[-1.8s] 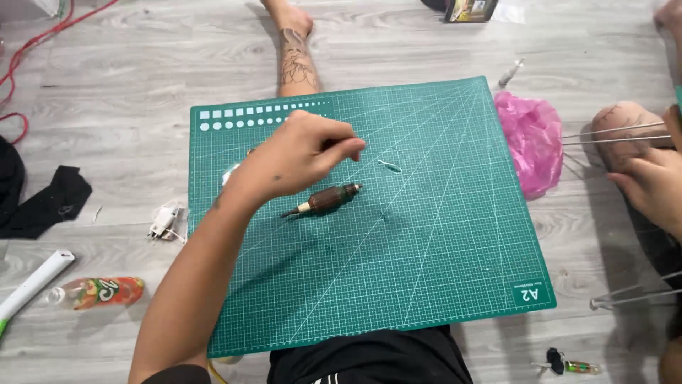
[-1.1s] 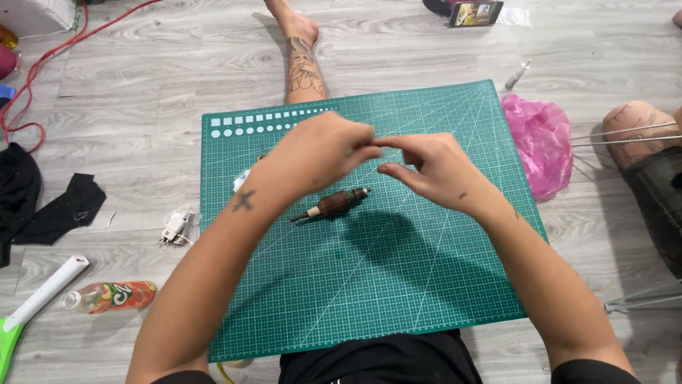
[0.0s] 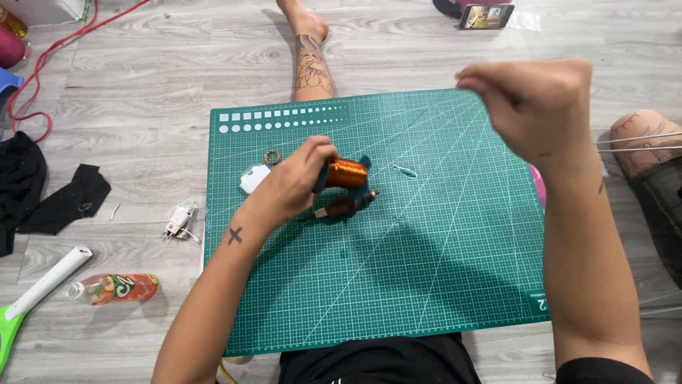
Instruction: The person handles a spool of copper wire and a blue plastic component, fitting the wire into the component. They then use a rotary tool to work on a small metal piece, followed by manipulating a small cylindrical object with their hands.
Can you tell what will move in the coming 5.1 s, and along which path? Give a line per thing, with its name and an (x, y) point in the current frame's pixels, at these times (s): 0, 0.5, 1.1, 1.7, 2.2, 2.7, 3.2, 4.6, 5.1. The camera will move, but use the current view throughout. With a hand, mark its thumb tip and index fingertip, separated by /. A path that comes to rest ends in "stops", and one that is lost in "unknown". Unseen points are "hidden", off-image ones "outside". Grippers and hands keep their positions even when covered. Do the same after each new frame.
blue spool of copper wire: (345, 173) (391, 222) (355, 196) (304, 147) (325, 141) (391, 212) (351, 157) (352, 162) (328, 149)
brown cylindrical rotor with metal shaft: (342, 207) (342, 207) (342, 207) (342, 207) (350, 248) (360, 262) (358, 259) (349, 212) (341, 203)
left hand: (316, 178)/(332, 150) (364, 221)/(372, 204) (349, 203)/(348, 179) (324, 166)/(294, 127) (332, 160)/(312, 127) (361, 215)/(388, 207) (340, 176)/(343, 146) (341, 179)/(345, 155) (340, 171)/(321, 141)
right hand: (462, 82)/(464, 75) (460, 77)/(446, 59) (423, 137)/(401, 133) (382, 194)/(370, 189) (378, 215)/(369, 217) (411, 132)/(402, 136) (398, 215)/(388, 216) (424, 174)/(408, 178) (381, 199)/(372, 197)

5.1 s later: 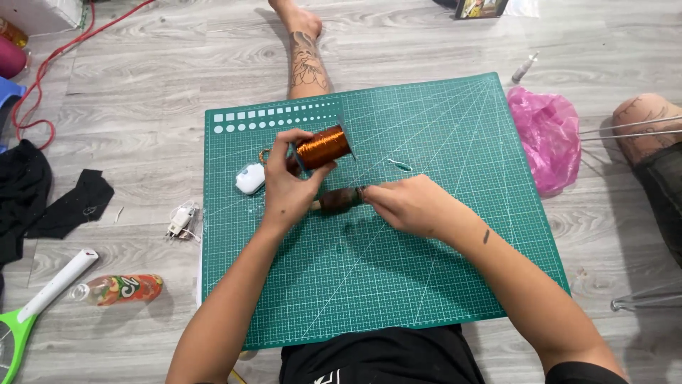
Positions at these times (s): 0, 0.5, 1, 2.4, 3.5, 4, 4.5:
blue spool of copper wire: (322, 147) (372, 201) (351, 173) (359, 178) (363, 181) (353, 175) (348, 170)
brown cylindrical rotor with metal shaft: (338, 201) (346, 221) (329, 255) stops
left hand: (335, 168)/(315, 139) (371, 213)/(367, 185) (347, 188)/(342, 160) (347, 190)/(360, 160) (364, 203)/(373, 168) (360, 192)/(365, 159) (362, 191)/(358, 152)
right hand: (377, 195)/(368, 194) (406, 154)/(397, 159) (394, 170)/(384, 173) (389, 163)/(386, 161) (393, 169)/(392, 161) (396, 161)/(389, 156) (383, 175)/(374, 171)

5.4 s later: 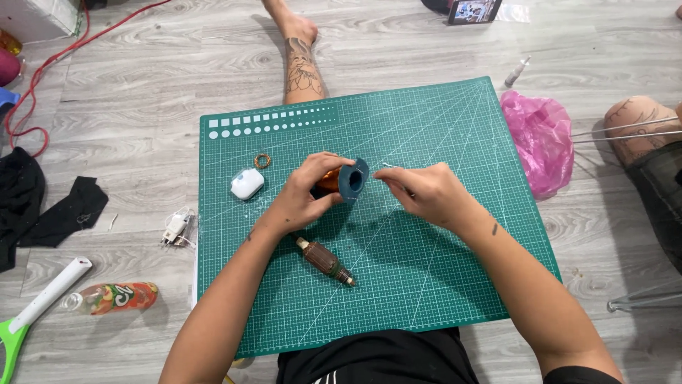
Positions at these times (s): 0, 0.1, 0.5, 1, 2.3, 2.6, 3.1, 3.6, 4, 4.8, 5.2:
blue spool of copper wire: (340, 179) (343, 183) (357, 196) (340, 178) (346, 175) (349, 173) (350, 174) (351, 180) (352, 187) stops
left hand: (348, 199)/(352, 163) (350, 202)/(356, 167) (362, 218)/(364, 176) (337, 171)/(343, 154) (349, 184)/(348, 161) (345, 181)/(349, 157) (345, 185)/(347, 169) (357, 193)/(353, 171) (361, 201)/(360, 178) stops
right hand: (391, 173)/(378, 173) (399, 166)/(384, 168) (398, 168)/(378, 169) (388, 174)/(369, 173) (373, 187)/(363, 188) (366, 193)/(356, 194) (371, 188)/(358, 190) (374, 190)/(360, 192) (380, 179)/(372, 183) (379, 177)/(369, 178) (371, 186)/(362, 182)

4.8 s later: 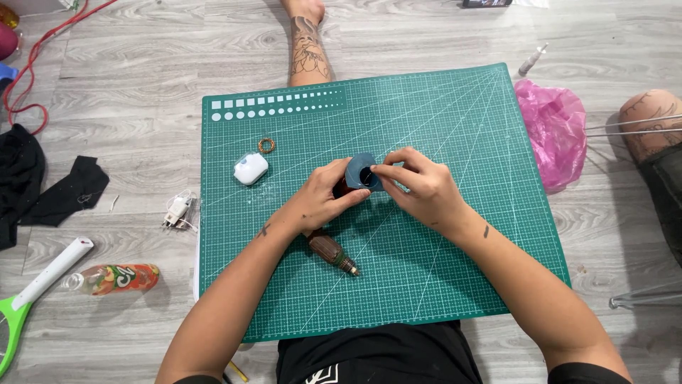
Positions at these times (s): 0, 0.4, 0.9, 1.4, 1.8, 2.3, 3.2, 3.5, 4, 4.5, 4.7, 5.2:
blue spool of copper wire: (357, 177) (356, 175) (355, 174) (358, 176) (360, 178) (362, 179) (365, 180) (363, 180) (361, 178) (338, 156) (339, 154) (359, 157)
left hand: (364, 193)/(364, 168) (366, 193)/(363, 166) (364, 192)/(363, 165) (363, 193)/(362, 165) (369, 194)/(365, 167) (371, 194)/(366, 169) (371, 197)/(371, 170) (370, 199)/(368, 168) (372, 197)/(366, 168) (322, 148)/(338, 130) (318, 149)/(337, 126) (337, 163)/(348, 123)
right hand: (386, 166)/(375, 167) (377, 175)/(368, 171) (371, 184)/(365, 177) (368, 188)/(365, 178) (362, 189)/(371, 189) (364, 193)/(376, 199) (358, 206)/(381, 203) (361, 199)/(374, 185) (384, 173)/(384, 170) (380, 173)/(366, 133) (356, 200)/(354, 144) (365, 195)/(376, 140)

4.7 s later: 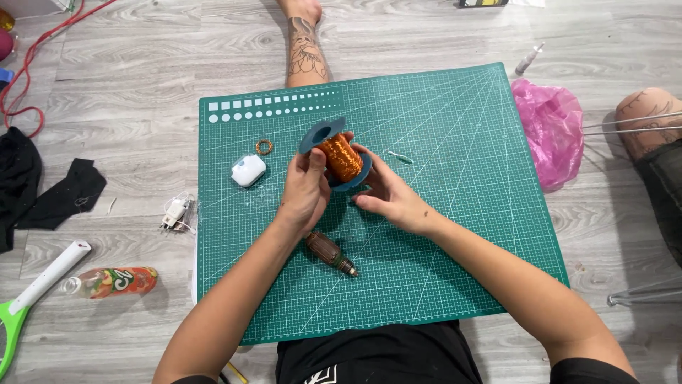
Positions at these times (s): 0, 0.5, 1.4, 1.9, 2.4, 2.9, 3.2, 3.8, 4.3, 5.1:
blue spool of copper wire: (337, 156) (356, 159) (363, 176) (372, 180) (363, 176) (370, 184) (372, 178) (339, 153) (341, 152) (332, 164)
left hand: (315, 150)/(334, 127) (335, 164)/(345, 124) (363, 189)/(360, 157) (366, 193)/(371, 160) (361, 184)/(371, 161) (366, 183)/(376, 169) (366, 190)/(372, 161) (353, 167)/(343, 136) (348, 156)/(327, 115) (349, 173)/(323, 151)
right hand: (354, 201)/(351, 145) (363, 196)/(373, 141) (363, 192)/(363, 151) (379, 179)/(382, 179) (399, 149)/(395, 150) (402, 154)/(402, 162) (399, 169)/(399, 176) (398, 176)/(399, 183) (396, 162)/(388, 157) (379, 154)/(374, 152)

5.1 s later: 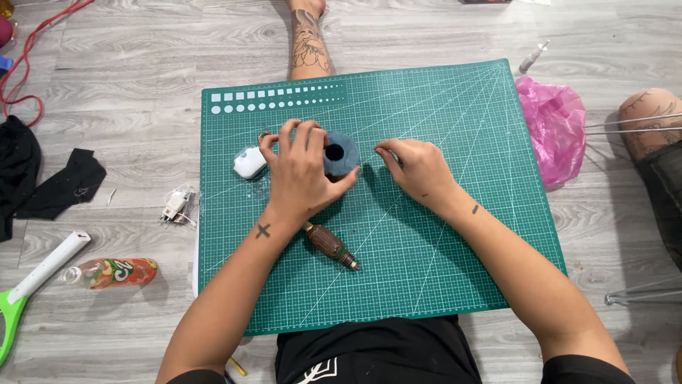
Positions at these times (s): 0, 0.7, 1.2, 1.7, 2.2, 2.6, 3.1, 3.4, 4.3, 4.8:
blue spool of copper wire: (336, 157) (339, 152) (327, 136) (318, 129) (319, 128) (319, 129) (344, 151) (357, 163) (346, 167) (337, 169)
left hand: (353, 167)/(327, 144) (362, 167)/(359, 126) (346, 149)/(342, 116) (335, 141)/(337, 121) (335, 137)/(338, 121) (334, 144)/(311, 101) (358, 155)/(342, 118) (367, 163)/(356, 135) (337, 150)/(349, 136) (325, 153)/(350, 131)
right hand: (383, 148)/(378, 146) (425, 122)/(425, 122) (439, 120)/(440, 120) (430, 141)/(439, 144) (447, 136)/(464, 153) (447, 133)/(454, 136) (395, 158)/(389, 119) (392, 158)/(394, 155) (406, 148)/(403, 151) (405, 156)/(400, 159)

